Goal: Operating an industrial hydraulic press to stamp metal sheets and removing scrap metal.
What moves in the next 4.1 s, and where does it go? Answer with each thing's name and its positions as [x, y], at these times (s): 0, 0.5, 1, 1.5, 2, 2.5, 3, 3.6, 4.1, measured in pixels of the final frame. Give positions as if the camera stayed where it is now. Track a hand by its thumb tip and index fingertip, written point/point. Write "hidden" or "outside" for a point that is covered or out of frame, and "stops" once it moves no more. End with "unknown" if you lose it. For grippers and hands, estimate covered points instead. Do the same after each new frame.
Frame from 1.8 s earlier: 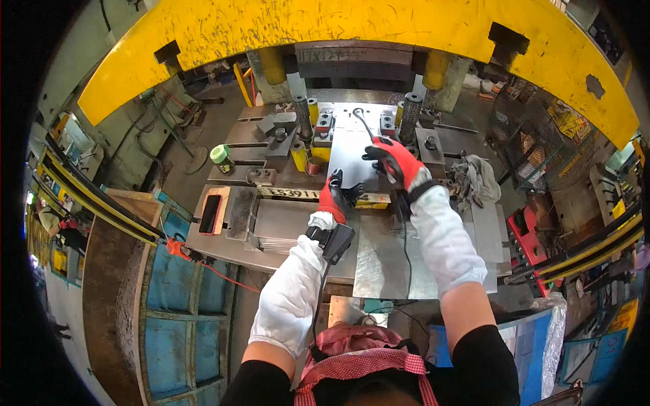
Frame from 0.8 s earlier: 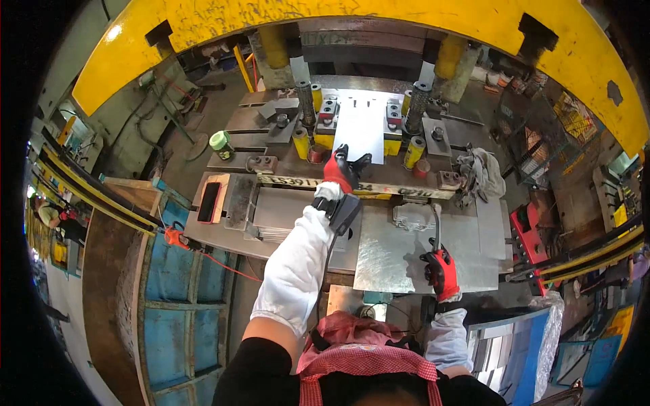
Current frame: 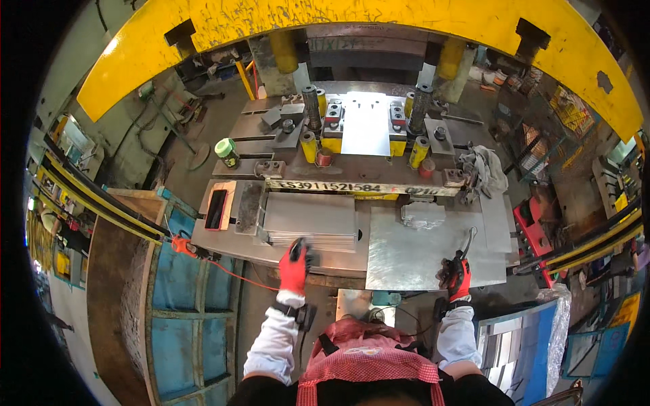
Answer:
metal pickup wand with round tip: [466, 250] [469, 249] [469, 250] [467, 250] [468, 249] [467, 249] [444, 191] [424, 151] [439, 231]
small stamped metal part: hidden hidden hidden hidden hidden hidden hidden [401, 125] [424, 213]
left hand: [306, 245]/[304, 236] [291, 273]/[285, 256] [290, 271]/[284, 255] [289, 271]/[281, 257] [289, 269]/[283, 254] [287, 268]/[282, 254] [289, 271]/[281, 256] [348, 186]/[354, 179] [360, 146]/[368, 146]
right hand: [461, 259]/[457, 257] [460, 258]/[456, 259] [463, 255]/[453, 261] [460, 256]/[453, 260] [462, 254]/[453, 259] [459, 257]/[454, 261] [438, 220]/[443, 204] [433, 189]/[428, 173] [441, 250]/[437, 247]

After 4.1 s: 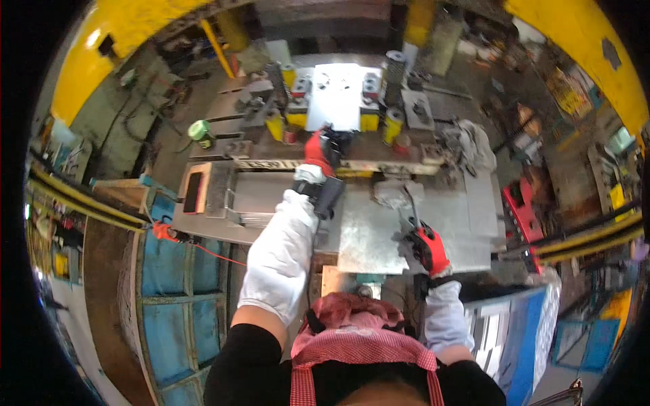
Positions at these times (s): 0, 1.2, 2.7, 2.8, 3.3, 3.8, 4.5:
metal pickup wand with round tip: [414, 211] [356, 158] [372, 107] [399, 137] [462, 229] stops
rectangular metal sheet: [335, 99] [321, 164] [335, 112] [327, 115] [335, 112] stops
left hand: [327, 122]/[336, 122] [267, 140]/[297, 144] [326, 147]/[335, 145] [324, 151]/[327, 147] [317, 146]/[333, 144] [316, 146]/[330, 142] [322, 145]/[330, 142]
right hand: [416, 232]/[413, 229] [373, 192]/[371, 162] [367, 128]/[366, 124] [390, 152]/[394, 141] [450, 234]/[446, 239] [450, 232]/[444, 237] [450, 232]/[446, 234]

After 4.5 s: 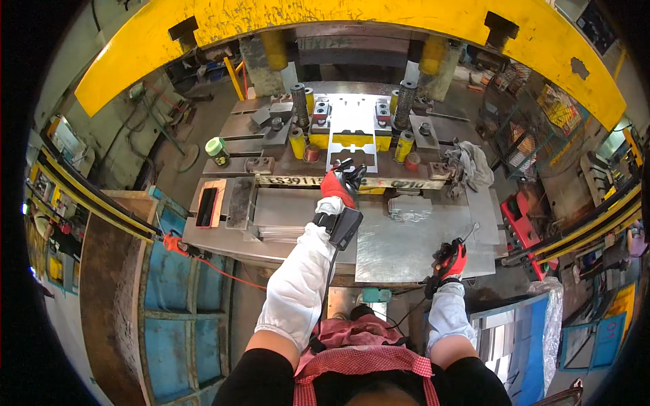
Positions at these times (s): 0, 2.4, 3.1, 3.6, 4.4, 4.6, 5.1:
metal pickup wand with round tip: [467, 238] [443, 211] [432, 244] [417, 231] [393, 209] [364, 230] [357, 203]
rectangular metal sheet: [352, 131] [281, 246] hidden hidden hidden hidden hidden
left hand: [340, 163]/[348, 160] [242, 283]/[252, 277] [211, 288]/[209, 289] [295, 345]/[293, 348] [286, 319]/[280, 316] [294, 317]/[286, 312] [311, 255]/[319, 250]
right hand: [456, 242]/[452, 245] [443, 225]/[437, 221] [432, 249]/[430, 236] [377, 217]/[377, 202] [399, 247]/[399, 229] [378, 261]/[371, 248] [362, 225]/[360, 218]

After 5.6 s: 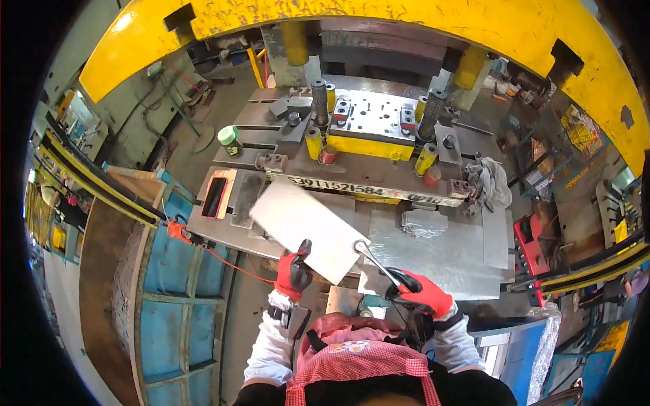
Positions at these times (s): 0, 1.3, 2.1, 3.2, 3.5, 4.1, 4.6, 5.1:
metal pickup wand with round tip: [381, 266] [422, 201] [473, 259] [475, 261] [474, 259] [473, 259] [431, 166] [424, 158]
rectangular metal sheet: [308, 229] [372, 141] [372, 141] [376, 144] [375, 143] [373, 141] [373, 141] [370, 152]
left hand: [308, 257]/[308, 239] [356, 168]/[364, 171] [357, 165]/[367, 167] [361, 165]/[370, 166] [354, 166]/[372, 169] [355, 162]/[369, 166] [357, 166]/[366, 168] [351, 170]/[362, 170]
right hand: [399, 296]/[390, 272] [415, 236]/[412, 228] [461, 265]/[459, 267] [461, 265]/[460, 265] [462, 264]/[459, 266] [460, 262]/[457, 266] [422, 192]/[428, 179] [425, 187]/[422, 178]

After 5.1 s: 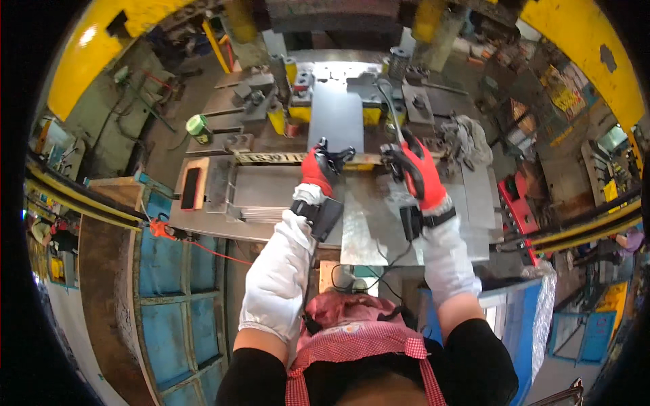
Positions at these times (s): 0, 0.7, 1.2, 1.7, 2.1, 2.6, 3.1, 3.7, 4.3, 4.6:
metal pickup wand with round tip: [393, 117] [417, 203] [457, 231] [462, 235] [462, 233] [461, 234] [461, 233] [460, 232] [357, 88] [410, 130]
rectangular metal sheet: [337, 117] [330, 92] [340, 91] stops
small stamped metal part: [370, 87] [394, 184] hidden hidden hidden hidden hidden hidden hidden hidden
small stamped metal part: hidden hidden hidden hidden hidden hidden hidden hidden [346, 71] [391, 99]
left hand: [321, 138]/[333, 137] [315, 113]/[324, 117] [263, 230]/[262, 220] [273, 246]/[269, 228] [270, 244]/[267, 225] [272, 244]/[267, 226] [270, 241]/[264, 225] [270, 243]/[265, 226] [288, 233]/[278, 229] [324, 161]/[331, 156]
right hand: [397, 147]/[393, 137] [415, 225]/[414, 213] [450, 240]/[442, 242] [457, 239]/[449, 243] [456, 238]/[446, 242] [458, 239]/[444, 246] [453, 238]/[448, 241] [453, 237]/[449, 240] [357, 96]/[361, 104] [410, 164]/[407, 154]

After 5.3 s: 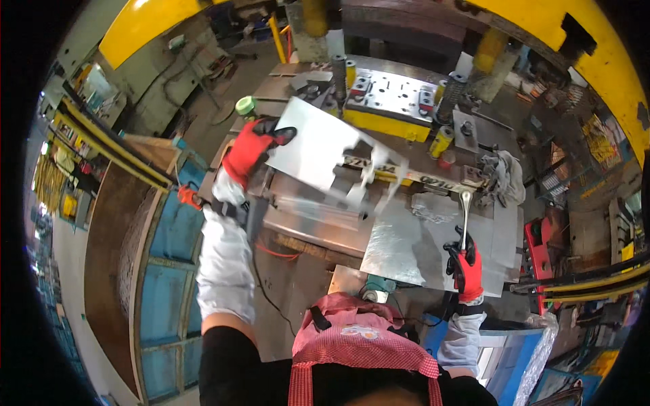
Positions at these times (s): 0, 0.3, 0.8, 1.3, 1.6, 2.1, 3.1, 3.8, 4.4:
metal pickup wand with round tip: [465, 223] [362, 229] [412, 144] [408, 110] [475, 217] [478, 252] [475, 249] [478, 252] [439, 146]
rectangular metal sheet: [335, 157] [333, 215] [387, 141] [385, 115] [389, 114] [388, 115] [379, 120] [392, 115] [390, 117]
left hand: [291, 134]/[289, 129] [319, 165]/[320, 160] [341, 152]/[369, 155] [361, 148]/[378, 149] [367, 146]/[382, 149] [366, 144]/[379, 146] [368, 148]/[375, 146] [375, 148]/[380, 147] [363, 144]/[377, 146]
right hand: [453, 253]/[460, 231] [385, 262]/[385, 226] [420, 167]/[418, 150] [407, 134]/[411, 134] [459, 232]/[469, 222] [468, 254]/[461, 256] [465, 254]/[462, 252] [468, 260]/[465, 260] [425, 169]/[429, 157]

